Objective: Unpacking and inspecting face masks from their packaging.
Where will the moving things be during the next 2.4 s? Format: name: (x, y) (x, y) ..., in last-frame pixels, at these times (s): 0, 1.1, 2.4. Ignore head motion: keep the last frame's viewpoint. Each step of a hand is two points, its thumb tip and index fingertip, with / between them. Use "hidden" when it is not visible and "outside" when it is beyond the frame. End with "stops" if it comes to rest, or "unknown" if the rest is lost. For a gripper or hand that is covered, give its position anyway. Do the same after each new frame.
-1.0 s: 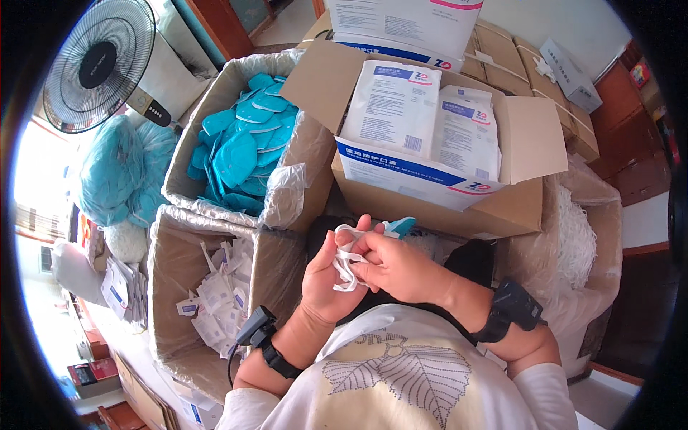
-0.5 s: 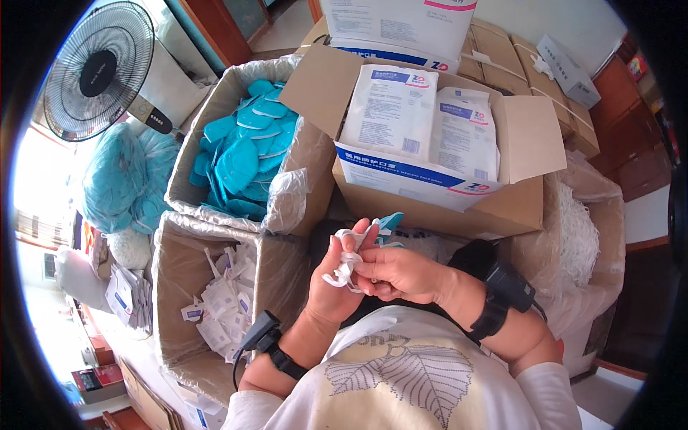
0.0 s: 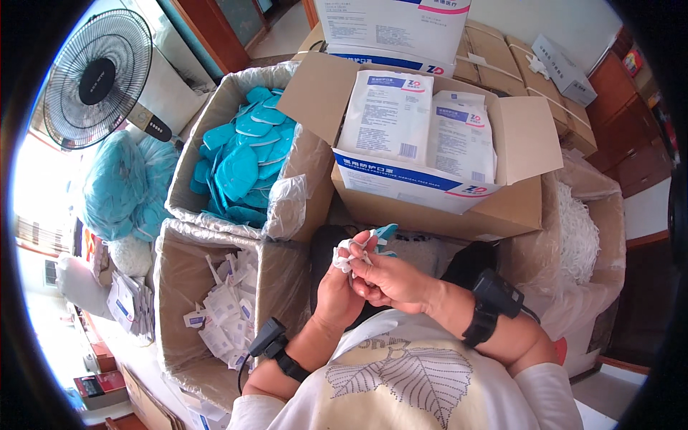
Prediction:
left hand: (347, 252)/(356, 255) (323, 242)/(336, 248) (347, 248)/(364, 249)
right hand: (354, 259)/(343, 270) (368, 282)/(373, 283) (357, 267)/(350, 256)

